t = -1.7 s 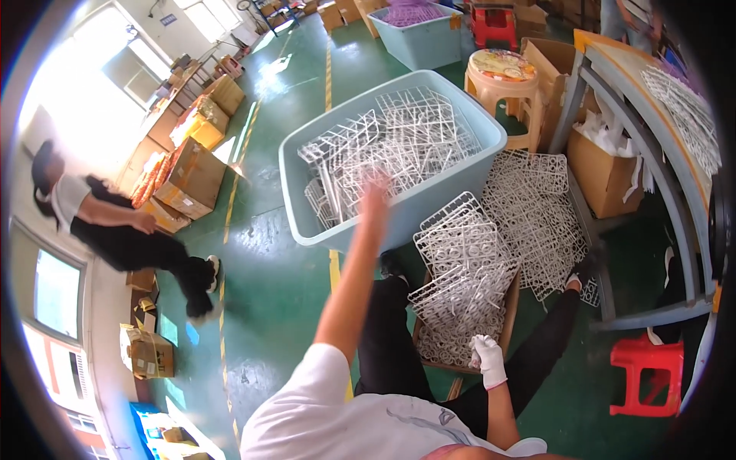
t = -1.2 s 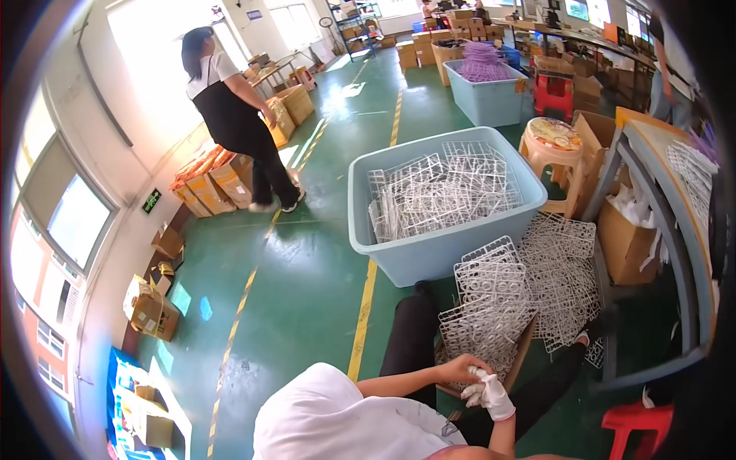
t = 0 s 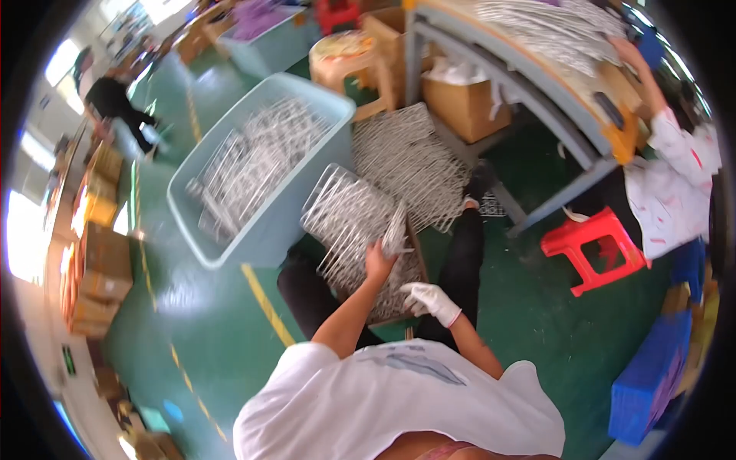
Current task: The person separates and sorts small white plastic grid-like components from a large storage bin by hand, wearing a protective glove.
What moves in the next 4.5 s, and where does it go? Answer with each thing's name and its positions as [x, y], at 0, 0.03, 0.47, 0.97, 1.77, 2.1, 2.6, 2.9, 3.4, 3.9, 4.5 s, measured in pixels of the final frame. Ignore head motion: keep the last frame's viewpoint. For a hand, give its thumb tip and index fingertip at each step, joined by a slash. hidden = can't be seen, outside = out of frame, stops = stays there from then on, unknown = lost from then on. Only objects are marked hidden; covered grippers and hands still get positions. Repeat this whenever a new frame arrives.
stack of white plastic grids with rings: [394, 230] [392, 231] [377, 265] [381, 276] [347, 245] [346, 249] [324, 255] [350, 254] [366, 265] stops
white plastic grid with rings: hidden hidden hidden hidden hidden hidden [411, 241] [391, 244] hidden hidden hidden
left hand: [393, 253]/[379, 239] [393, 253]/[378, 238] [342, 264]/[338, 250] [343, 271]/[346, 256] [352, 272]/[340, 259] [365, 281]/[342, 252] [308, 269]/[315, 253] [315, 267]/[330, 256] [320, 268]/[330, 274] [347, 273]/[343, 263] [344, 282]/[354, 270]
right hand: [413, 290]/[402, 290] [411, 291]/[401, 291] [412, 284]/[420, 272] [403, 271]/[408, 256] [363, 305]/[363, 272] [367, 294]/[364, 270] [430, 252]/[424, 236] [420, 250]/[410, 239] [420, 256]/[407, 247] [414, 258]/[405, 249] [401, 265]/[399, 252]

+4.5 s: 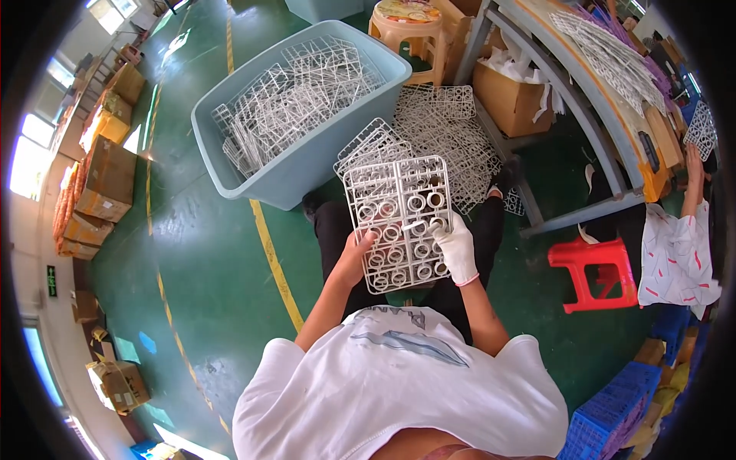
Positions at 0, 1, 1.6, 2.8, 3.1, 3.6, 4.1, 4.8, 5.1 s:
stack of white plastic grids with rings: [401, 224] [388, 212] [417, 215] [442, 217] [421, 232] [394, 195] [400, 204] [399, 204] [377, 208]
left hand: [375, 231]/[384, 222] [373, 227]/[373, 217] [397, 243]/[396, 234] [419, 247]/[418, 241] [400, 242]/[400, 235] [384, 212]/[379, 203] [389, 226]/[386, 218] [385, 228]/[381, 213] [354, 216]/[352, 206]
right hand: [432, 229]/[433, 215] [401, 246]/[405, 247] [415, 257]/[414, 252] [435, 252]/[432, 257] [445, 265]/[434, 279] [437, 228]/[437, 225] [428, 231]/[432, 225] [424, 226]/[419, 238] [446, 249]/[434, 264]

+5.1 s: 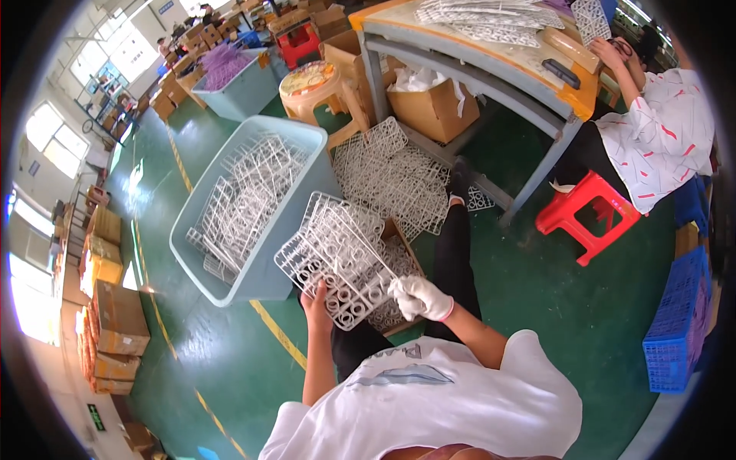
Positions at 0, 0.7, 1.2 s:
stack of white plastic grids with rings: [336, 268] [347, 254] [371, 250]
left hand: [325, 281]/[321, 273] [339, 269]/[338, 263] [362, 274]/[359, 269]
right hand: [404, 278]/[401, 295] [388, 286]/[389, 284] [394, 287]/[394, 289]

